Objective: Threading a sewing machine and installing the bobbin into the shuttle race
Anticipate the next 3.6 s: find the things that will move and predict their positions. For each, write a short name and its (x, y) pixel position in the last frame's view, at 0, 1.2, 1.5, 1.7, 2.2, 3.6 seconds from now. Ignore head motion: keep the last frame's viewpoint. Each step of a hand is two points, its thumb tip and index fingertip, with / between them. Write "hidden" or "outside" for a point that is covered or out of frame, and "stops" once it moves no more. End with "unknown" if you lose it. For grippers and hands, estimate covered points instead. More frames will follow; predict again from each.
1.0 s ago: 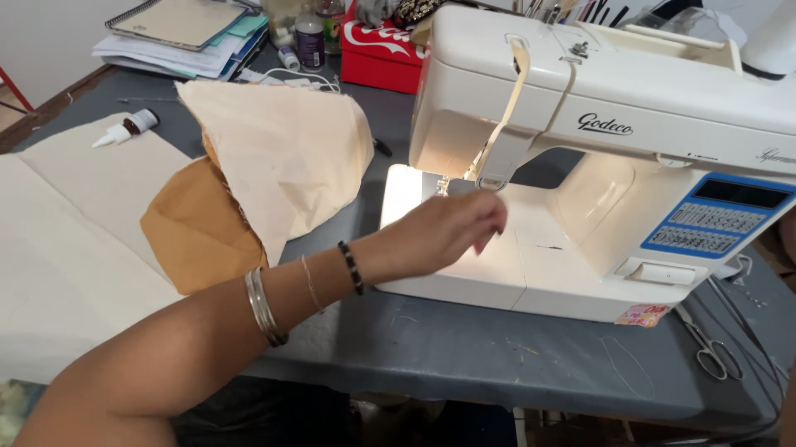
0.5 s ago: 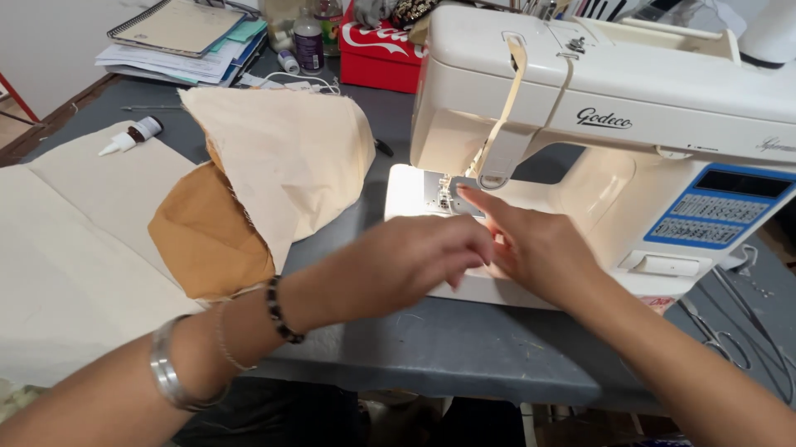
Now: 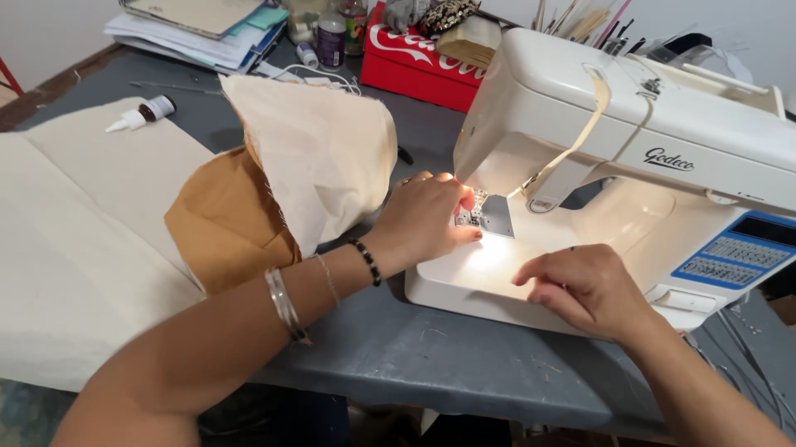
left hand: (471, 235)/(463, 213) (465, 223)/(470, 217) (461, 228)/(461, 214) (465, 228)/(463, 209) (467, 235)/(466, 207) (480, 264)/(457, 240)
right hand: (521, 285)/(519, 277) (481, 221)/(487, 212) (492, 230)/(493, 221) (484, 228)/(493, 212) (500, 240)/(507, 242) (549, 239)/(526, 216)

